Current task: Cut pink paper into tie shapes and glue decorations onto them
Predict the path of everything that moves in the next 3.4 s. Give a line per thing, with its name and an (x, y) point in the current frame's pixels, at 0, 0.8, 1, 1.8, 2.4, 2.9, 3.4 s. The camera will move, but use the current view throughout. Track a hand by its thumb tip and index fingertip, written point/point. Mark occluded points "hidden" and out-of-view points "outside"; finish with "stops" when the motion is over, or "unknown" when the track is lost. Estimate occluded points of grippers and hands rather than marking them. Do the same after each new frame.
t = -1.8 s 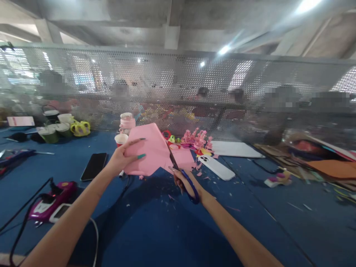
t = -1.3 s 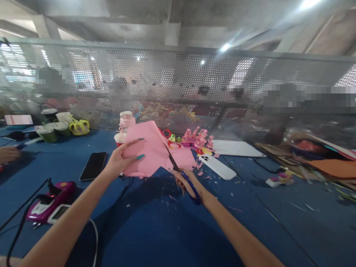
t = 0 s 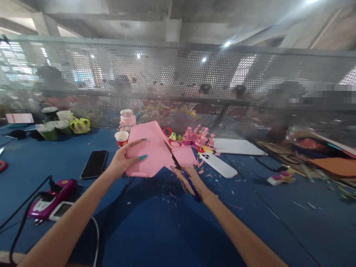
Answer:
pink paper cutout: (148, 149) (151, 151) (153, 152) (155, 154) (159, 158) (161, 162) (160, 163)
left hand: (144, 157)/(142, 140) (147, 158)/(145, 141) (150, 161)/(148, 143) (151, 162)/(150, 145) (154, 165)/(152, 147) (158, 169)/(157, 150) (158, 169)/(158, 151)
right hand: (170, 168)/(180, 178) (171, 166)/(182, 178) (171, 166)/(182, 178) (174, 167)/(185, 177) (177, 168)/(182, 177) (179, 170)/(182, 176) (180, 170)/(183, 176)

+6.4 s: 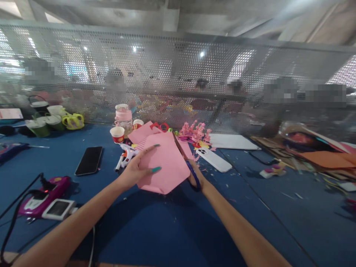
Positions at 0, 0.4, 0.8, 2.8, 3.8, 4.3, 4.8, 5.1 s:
pink paper cutout: (164, 162) (163, 162) (163, 162) (160, 157) (146, 135) (145, 136) (147, 137) (151, 141)
blue-handled scissors: (187, 162) (187, 162) (187, 162) (189, 155) (180, 164) stops
left hand: (158, 168)/(156, 146) (158, 168)/(156, 146) (158, 168)/(155, 146) (151, 165)/(152, 155) (136, 148)/(133, 139) (135, 149)/(133, 138) (136, 149)/(134, 139) (140, 152)/(138, 142)
right hand: (176, 164)/(175, 166) (176, 165)/(177, 168) (177, 164)/(180, 171) (180, 155)/(181, 159) (172, 161)/(172, 173) (171, 163)/(175, 174) (171, 163)/(175, 172) (172, 162)/(170, 161)

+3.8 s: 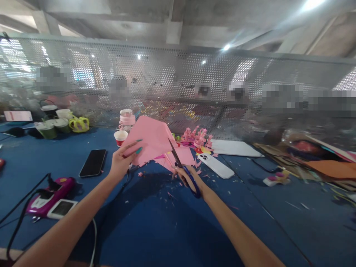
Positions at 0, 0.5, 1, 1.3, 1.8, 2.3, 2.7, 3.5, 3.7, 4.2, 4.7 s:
pink paper cutout: (149, 139) (149, 140) (150, 141) (154, 145) (155, 145) (159, 148) (160, 149) (163, 151) (159, 150) (155, 150) (160, 152)
left hand: (139, 152)/(136, 142) (138, 152)/(136, 141) (139, 153)/(137, 143) (143, 155)/(141, 145) (144, 156)/(143, 146) (146, 159)/(147, 149) (148, 161)/(150, 150) (151, 161)/(150, 148) (149, 158)/(147, 145) (148, 157)/(147, 145) (150, 160)/(149, 147)
right hand: (174, 166)/(174, 177) (173, 168)/(177, 179) (173, 167)/(177, 177) (174, 167)/(172, 165) (172, 165)/(181, 178) (175, 165)/(178, 175) (177, 167)/(179, 175) (178, 166)/(175, 175) (177, 165)/(175, 177) (178, 166)/(176, 179) (176, 166)/(175, 176)

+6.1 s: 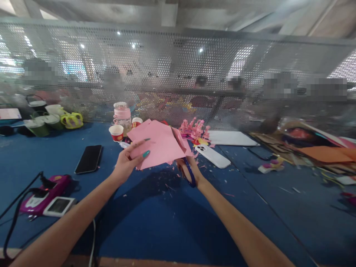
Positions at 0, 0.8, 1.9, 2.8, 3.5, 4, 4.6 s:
pink paper cutout: (158, 145) (157, 145) (155, 142) (172, 182) (169, 186) (158, 162) (168, 171)
blue-handled scissors: (185, 158) (185, 159) (191, 156) (192, 159) stops
left hand: (147, 155)/(144, 141) (146, 155)/(144, 141) (148, 158)/(143, 139) (158, 171)/(156, 154) (164, 176)/(159, 170) (152, 160)/(146, 151) (156, 164)/(157, 162)
right hand: (172, 156)/(178, 165) (174, 158)/(180, 169) (187, 153)/(196, 153) (170, 174)/(177, 171) (167, 168)/(174, 169) (173, 160)/(173, 157) (178, 153)/(178, 150)

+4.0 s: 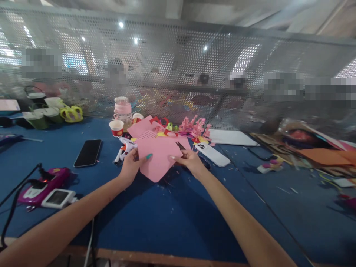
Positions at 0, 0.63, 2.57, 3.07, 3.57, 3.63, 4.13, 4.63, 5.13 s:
pink paper cutout: (157, 157) (168, 167) (137, 220) (152, 175) (162, 176) stops
white hot glue gun: (127, 146) (127, 146) (127, 144) (155, 147) (192, 151) (198, 152) (190, 158) stops
left hand: (152, 155)/(146, 146) (155, 159)/(157, 158) (140, 185)/(139, 183) (144, 163)/(149, 161) (155, 163)/(152, 156) (157, 166)/(154, 157) (150, 137)/(155, 129) (154, 138)/(159, 132) (149, 137)/(158, 132)
right hand: (172, 157)/(173, 153) (177, 149)/(178, 147) (127, 143)/(132, 147) unknown

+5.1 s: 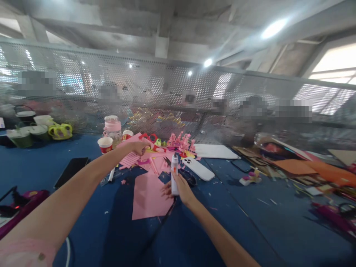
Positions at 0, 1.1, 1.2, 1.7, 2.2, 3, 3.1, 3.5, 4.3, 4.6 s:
pink paper cutout: (150, 197) (150, 197) (150, 197) (151, 200) (150, 213) (151, 218) stops
white hot glue gun: (175, 173) (172, 173) (174, 174) (186, 166) (177, 167) (167, 172) stops
left hand: (140, 153)/(149, 149) (135, 135)/(137, 133) (138, 140)/(140, 138) (142, 202)/(154, 189) (144, 215)/(152, 197) (142, 209)/(154, 193) (143, 209)/(155, 193) (144, 209)/(155, 193) (144, 209)/(153, 196) (145, 209)/(153, 197)
right hand: (169, 169)/(168, 175) (167, 172)/(166, 175) (167, 172)/(167, 175) (177, 170)/(187, 172) (174, 174)/(181, 170) (170, 178)/(171, 171) stops

